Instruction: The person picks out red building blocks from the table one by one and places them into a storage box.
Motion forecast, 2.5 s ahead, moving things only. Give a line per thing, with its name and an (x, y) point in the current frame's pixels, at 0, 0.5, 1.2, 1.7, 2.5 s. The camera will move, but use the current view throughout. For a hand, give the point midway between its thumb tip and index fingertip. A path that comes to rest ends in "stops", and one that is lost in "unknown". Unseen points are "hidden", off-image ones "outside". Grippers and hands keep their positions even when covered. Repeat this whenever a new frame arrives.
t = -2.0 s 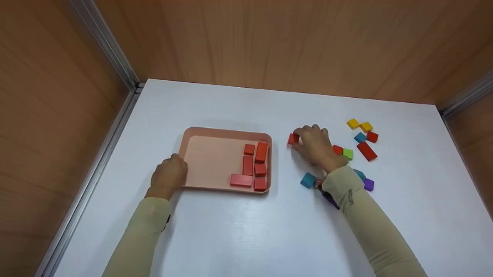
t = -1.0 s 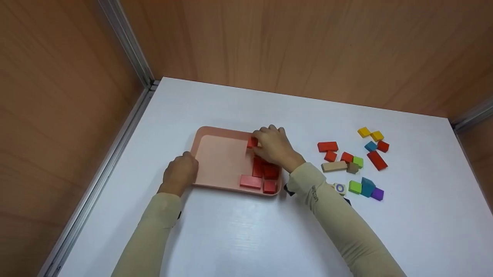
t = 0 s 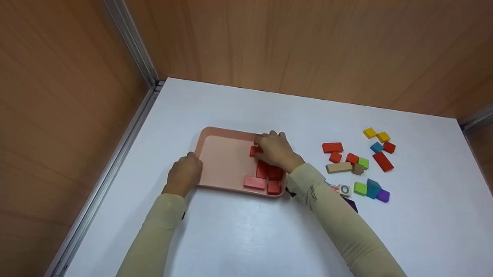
long red block: (332, 147) (332, 147) (332, 147) (332, 147) (318, 141)
right hand: (250, 150) (269, 141) (316, 141) (328, 148) (312, 143)

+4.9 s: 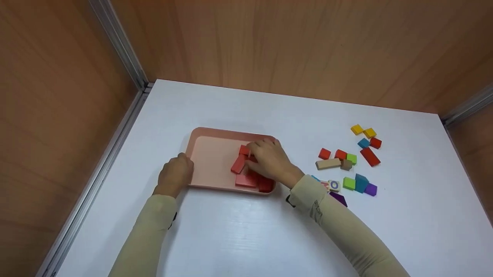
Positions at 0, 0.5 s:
right hand: (243, 155) (280, 142)

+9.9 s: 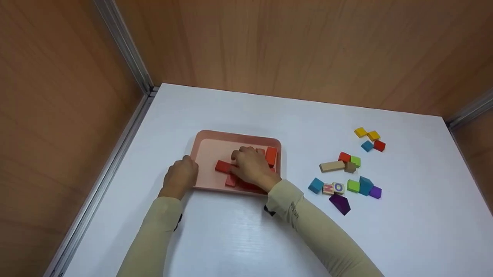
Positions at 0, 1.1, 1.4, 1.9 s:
right hand: (227, 164) (294, 146) (314, 148) (337, 151)

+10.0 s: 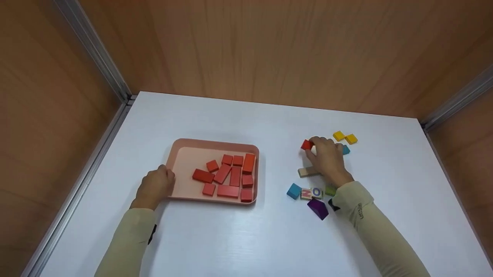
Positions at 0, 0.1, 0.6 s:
small red cube: (307, 145) (296, 145) (249, 151)
right hand: (304, 146) (294, 147) (245, 152)

